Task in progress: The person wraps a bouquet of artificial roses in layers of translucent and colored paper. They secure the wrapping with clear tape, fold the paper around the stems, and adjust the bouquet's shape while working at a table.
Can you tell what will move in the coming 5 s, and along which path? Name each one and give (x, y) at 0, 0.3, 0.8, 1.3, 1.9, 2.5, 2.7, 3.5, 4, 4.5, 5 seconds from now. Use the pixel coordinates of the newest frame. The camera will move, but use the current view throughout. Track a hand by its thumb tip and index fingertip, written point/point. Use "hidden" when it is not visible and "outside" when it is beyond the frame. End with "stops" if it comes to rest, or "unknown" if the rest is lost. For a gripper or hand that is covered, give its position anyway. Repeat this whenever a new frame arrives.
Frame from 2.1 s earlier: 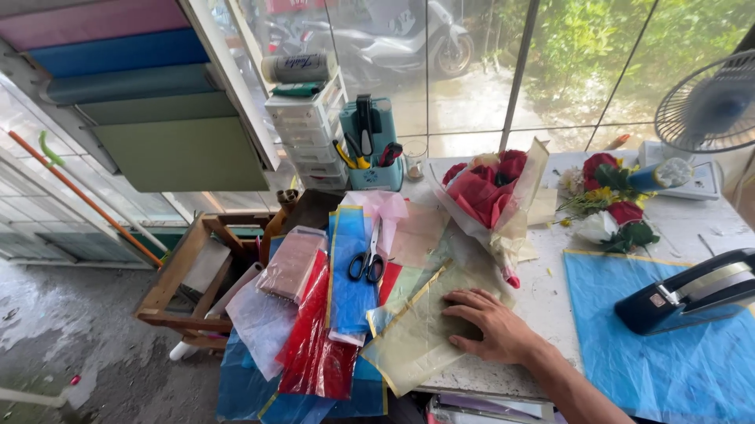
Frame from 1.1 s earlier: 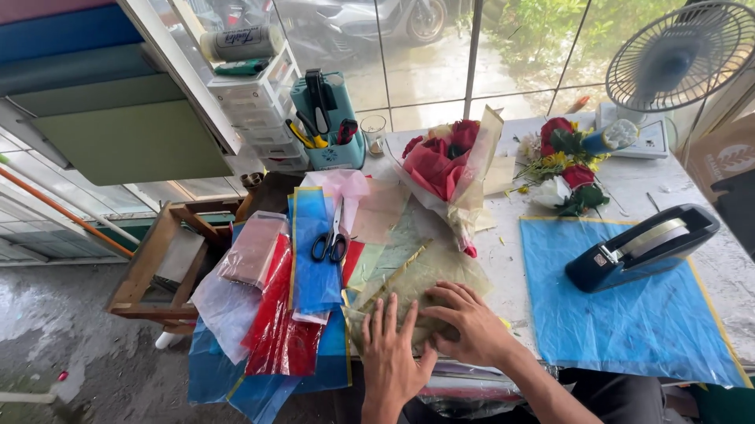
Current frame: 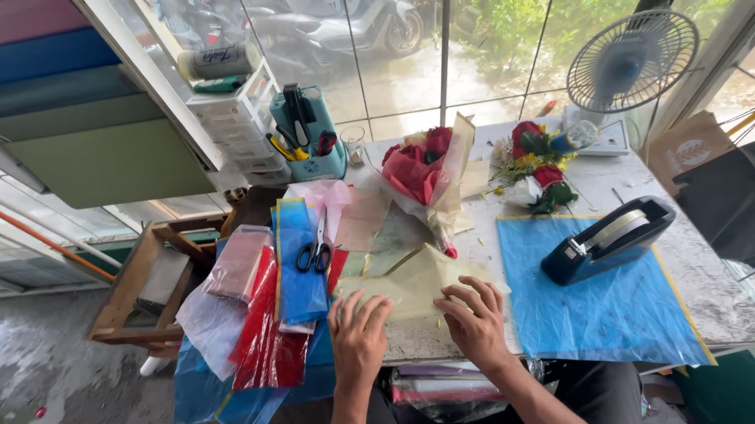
translucent cream wrapping sheet with gold edge: (419, 286) (418, 288) (404, 288) (403, 282) (402, 278) (401, 278) (403, 283) (408, 311) (409, 307) (404, 306) (405, 302)
left hand: (377, 322)/(386, 306) (388, 324)/(386, 301) (382, 319)/(382, 312) (379, 318)/(376, 305) (386, 316)/(375, 289) (387, 319)/(377, 292) (386, 321)/(379, 301) (397, 342)/(394, 326) (393, 327)/(390, 309) (390, 331)/(393, 314) (391, 331)/(391, 316)
right hand: (447, 310)/(438, 299) (438, 328)/(428, 307) (449, 310)/(444, 294) (449, 295)/(454, 277) (447, 301)/(446, 283) (447, 301)/(446, 285) (461, 302)/(453, 288) (451, 289)/(458, 283) (443, 279)/(453, 278) (424, 319)/(417, 296) (423, 321)/(417, 290)

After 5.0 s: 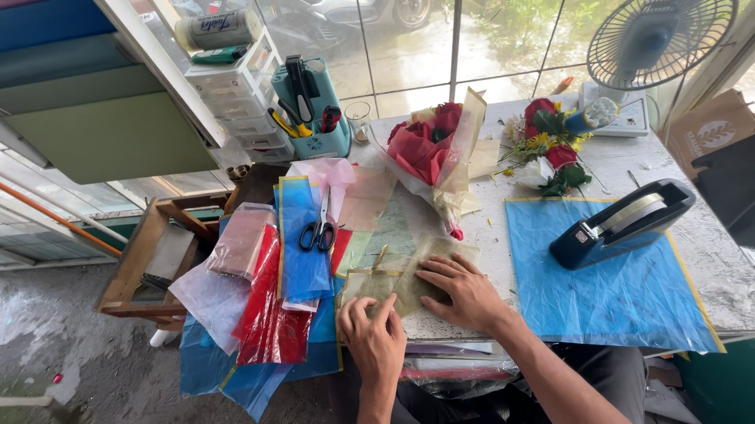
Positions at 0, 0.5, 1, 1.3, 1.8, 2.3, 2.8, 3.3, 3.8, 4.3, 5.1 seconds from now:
translucent cream wrapping sheet with gold edge: (407, 283) (405, 285) (407, 283) (402, 282) (410, 266) (442, 227) (458, 199) (452, 192) (482, 155) (529, 142) (478, 171)
left hand: (392, 311)/(393, 297) (374, 325)/(382, 307) (386, 322)/(385, 307) (392, 323)/(384, 308) (387, 305)/(386, 296) (415, 211)/(413, 209) (431, 179)/(432, 180) (417, 173)/(424, 176) (408, 138)/(397, 155) (418, 157)/(365, 151) (445, 174)/(433, 155)
right hand: (425, 302)/(419, 271) (425, 305)/(424, 291) (424, 312)/(420, 286) (428, 307)/(424, 293) (432, 300)/(424, 283) (449, 200)/(439, 191) (463, 173)/(461, 171) (471, 177)/(472, 176) (504, 142)/(495, 140) (552, 134)/(535, 120) (447, 161)/(454, 160)

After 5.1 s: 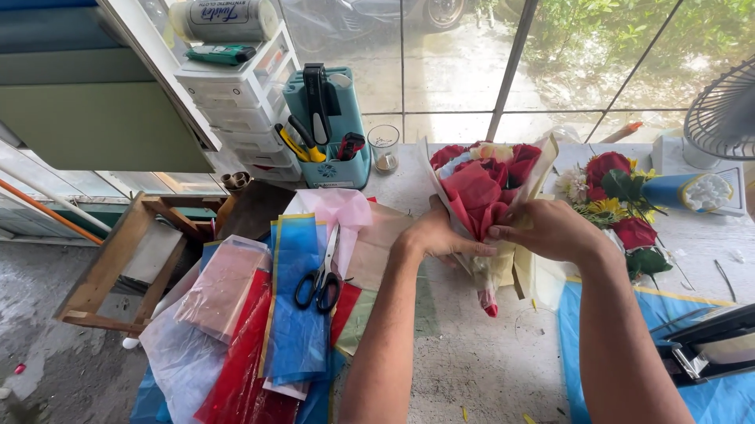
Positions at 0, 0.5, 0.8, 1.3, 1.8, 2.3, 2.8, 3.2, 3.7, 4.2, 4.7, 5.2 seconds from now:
wrapped bouquet of artificial roses: (486, 198) (509, 120) (452, 133) (444, 126) (407, 123) (546, 128) (458, 87) (462, 93) (494, 98) (503, 115) (530, 118) (543, 122)
translucent cream wrapping sheet with gold edge: (533, 253) (544, 204) (560, 187) (553, 220) (534, 227) (526, 289) (486, 253) (485, 256) (484, 271) (494, 277) (514, 281) (514, 281)
left hand: (491, 256)/(473, 215) (491, 221)/(435, 133) (472, 209)/(454, 158) (438, 217)/(431, 178) (414, 237)/(410, 173) (490, 248)/(488, 180) (484, 195)/(471, 151) (487, 189)/(468, 145) (495, 207)/(481, 176) (488, 210)/(469, 173) (500, 220)/(469, 163) (510, 224)/(486, 179)
right hand: (494, 234)/(501, 229) (516, 202)/(533, 163) (525, 203)/(552, 175) (594, 214)/(557, 194) (574, 248)/(555, 243) (556, 257)/(543, 261) (508, 217)/(497, 173) (504, 205)/(479, 204) (490, 236)/(484, 229) (500, 249)/(482, 207) (504, 238)/(496, 211) (484, 256)/(481, 198)

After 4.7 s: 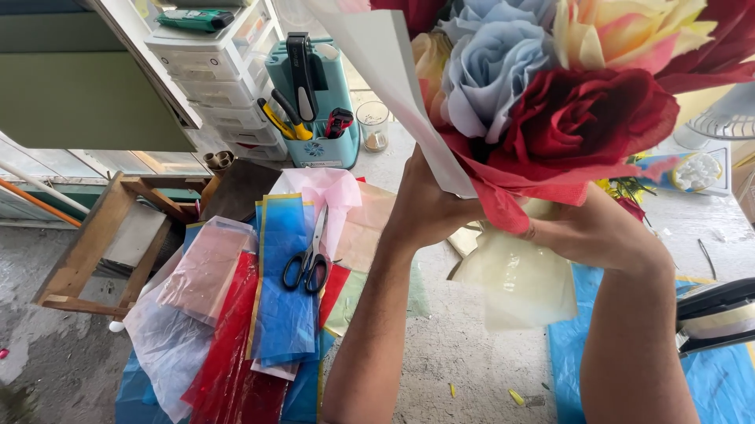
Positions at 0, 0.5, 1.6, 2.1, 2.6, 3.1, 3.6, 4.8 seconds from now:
wrapped bouquet of artificial roses: (545, 100) (559, 104) (562, 105) (516, 100) (554, 109) (586, 111) (606, 125) (574, 116)
translucent cream wrapping sheet with gold edge: (519, 271) (521, 271) (515, 265) (578, 231) (570, 250) (540, 259) (542, 270) (523, 266)
left hand: (510, 207)/(479, 146) (520, 211)/(496, 163) (523, 211)/(514, 172) (504, 200)/(496, 163) (534, 215)/(526, 170) (521, 214)/(508, 164) (511, 230)/(513, 173) (488, 223)/(491, 198)
right hand: (510, 226)/(502, 198) (490, 244)/(489, 183) (496, 232)/(500, 174) (581, 179)/(583, 160) (599, 190)/(583, 170) (533, 216)/(533, 169) (532, 215)/(531, 166) (536, 233)/(529, 181)

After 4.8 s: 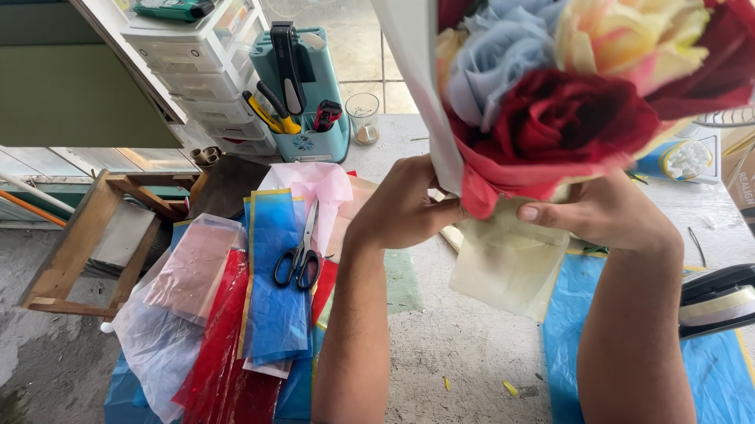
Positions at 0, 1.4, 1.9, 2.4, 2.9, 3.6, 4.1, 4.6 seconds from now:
wrapped bouquet of artificial roses: (554, 100) (309, 86) (342, 79) (434, 89) (449, 79) (413, 84) (385, 81) (436, 90)
translucent cream wrapping sheet with gold edge: (510, 253) (414, 206) (454, 200) (492, 200) (490, 201) (546, 180) (540, 173) (536, 204)
left hand: (473, 211)/(476, 186) (365, 175)/(366, 141) (396, 168)/(396, 143) (471, 179)/(468, 146) (472, 168)/(470, 133) (470, 177)/(461, 138) (439, 156)/(421, 115) (468, 189)/(465, 144)
right hand: (522, 219)/(514, 168) (485, 263)/(477, 167) (473, 244)/(503, 128) (454, 229)/(521, 114) (449, 268)/(486, 137) (568, 152)/(536, 128) (609, 142)/(584, 123) (584, 158)/(578, 145)

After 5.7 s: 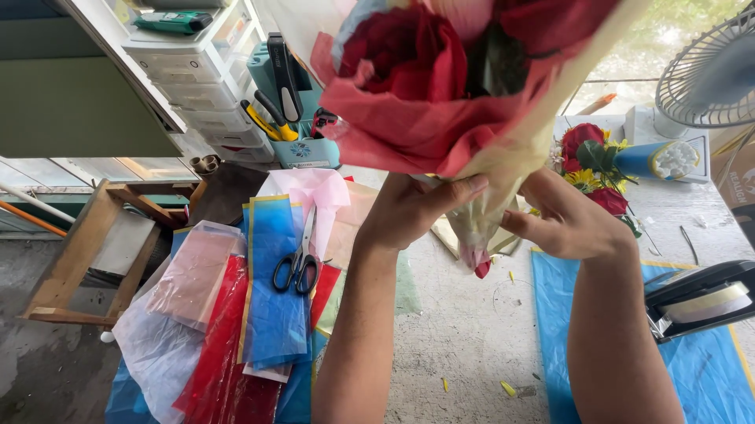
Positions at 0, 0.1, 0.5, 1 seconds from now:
wrapped bouquet of artificial roses: (448, 94) (461, 100) (447, 100) (471, 105)
translucent cream wrapping sheet with gold edge: (513, 200) (510, 206) (515, 219) (552, 207)
left hand: (475, 184)/(479, 150) (479, 190)/(483, 158) (480, 195)/(488, 157) (467, 202)/(480, 175)
right hand: (502, 218)/(479, 179) (501, 213)/(481, 174) (519, 192)/(495, 173) (556, 157)/(528, 160)

